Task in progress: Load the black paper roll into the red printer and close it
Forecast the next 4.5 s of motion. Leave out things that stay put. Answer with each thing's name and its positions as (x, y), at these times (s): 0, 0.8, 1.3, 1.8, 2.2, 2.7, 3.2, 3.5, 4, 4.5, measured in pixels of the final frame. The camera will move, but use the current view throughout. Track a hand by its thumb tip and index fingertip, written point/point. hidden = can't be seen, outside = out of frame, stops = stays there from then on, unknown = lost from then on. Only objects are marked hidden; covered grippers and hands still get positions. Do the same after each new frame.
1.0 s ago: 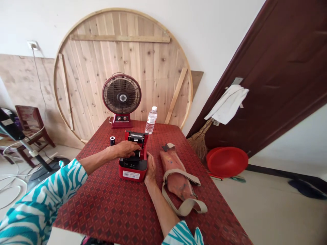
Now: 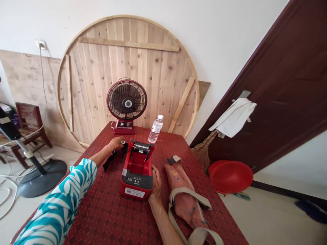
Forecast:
black paper roll with white core: (113, 154) (119, 151) (139, 166) hidden hidden hidden hidden hidden hidden hidden
left hand: (122, 146)/(125, 142) (119, 155)/(121, 148) (134, 167)/(140, 165) (139, 175)/(140, 174) (137, 180)/(139, 180) (129, 173)/(132, 167) (119, 164)/(123, 159) (123, 166)/(124, 159) (124, 168)/(124, 159) (124, 169)/(124, 160)
right hand: (154, 171)/(150, 166) (152, 171)/(149, 165) (152, 170)/(149, 164) (156, 167)/(153, 160) (160, 151)/(154, 144) (157, 175)/(148, 165) (162, 172)/(156, 163) (154, 169)/(150, 163) stops

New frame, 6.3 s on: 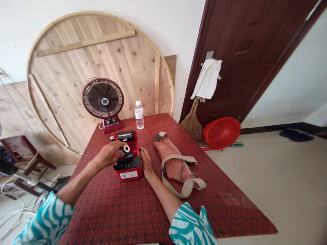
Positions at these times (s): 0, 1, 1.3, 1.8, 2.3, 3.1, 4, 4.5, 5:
black paper roll with white core: (112, 139) (112, 139) (111, 140) (116, 151) (130, 151) (129, 157) hidden hidden hidden
black paper roll with white core: (124, 149) (107, 156) stops
left hand: (122, 152)/(126, 146) (113, 142)/(112, 137) (113, 139)/(113, 138) (115, 152)/(118, 146) (127, 153)/(131, 149) (126, 160)/(128, 158) (127, 172)/(130, 166) (121, 166)/(120, 158) (106, 157)/(107, 152)

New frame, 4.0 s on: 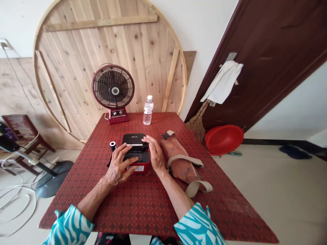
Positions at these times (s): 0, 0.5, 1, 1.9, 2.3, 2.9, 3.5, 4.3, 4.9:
black paper roll with white core: hidden hidden hidden hidden hidden hidden (137, 149) (124, 141) (116, 136)
left hand: (135, 166)/(138, 159) (129, 159)/(128, 150) (115, 148)/(114, 143) (124, 154)/(125, 147) (125, 155)/(124, 146) (135, 150)/(139, 150) (134, 150)/(138, 148) unknown
right hand: (151, 143)/(143, 140) (152, 151)/(143, 145) (155, 147)/(150, 142) (150, 147)/(146, 144) stops

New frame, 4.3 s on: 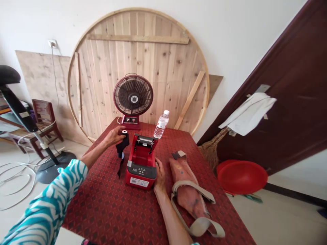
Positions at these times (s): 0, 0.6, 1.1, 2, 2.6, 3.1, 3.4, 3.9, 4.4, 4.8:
black paper roll with white core: (132, 148) (125, 141) stops
black paper roll with white core: (121, 154) (121, 154) (116, 151) (145, 159) (143, 159) hidden hidden hidden hidden hidden
right hand: (156, 163)/(153, 158) (155, 163)/(153, 158) (155, 163)/(154, 157) (155, 163)/(152, 157) (155, 162)/(152, 157) (164, 148)/(160, 143) (163, 147)/(159, 140) (161, 160)/(155, 153) (160, 167)/(152, 159) (160, 167)/(152, 160)

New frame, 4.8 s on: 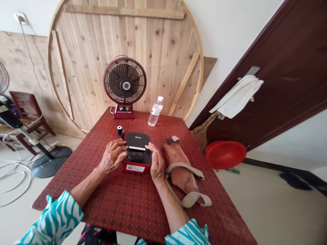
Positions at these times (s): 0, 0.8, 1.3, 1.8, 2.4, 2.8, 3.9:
black paper roll with white core: hidden hidden hidden hidden hidden (140, 145) (112, 135)
left hand: (125, 153)/(128, 148) (124, 150)/(124, 144) (124, 152)/(125, 145) (124, 150)/(124, 143) (137, 149)/(139, 150) (136, 147)/(141, 143) (113, 135)/(112, 131)

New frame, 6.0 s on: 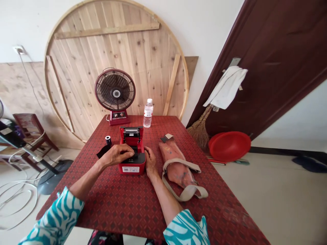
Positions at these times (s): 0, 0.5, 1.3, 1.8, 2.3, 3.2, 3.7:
left hand: (133, 153)/(135, 153) (130, 165)/(133, 160) (128, 167)/(132, 163) (121, 157)/(124, 151) (113, 151)/(116, 146) (120, 155)/(121, 148) (120, 156)/(121, 147)
right hand: (145, 151)/(142, 147) (148, 139)/(145, 136) (147, 144)/(140, 142) (147, 151)/(139, 146) (153, 149)/(149, 143) (148, 149)/(144, 147) (148, 149)/(144, 147)

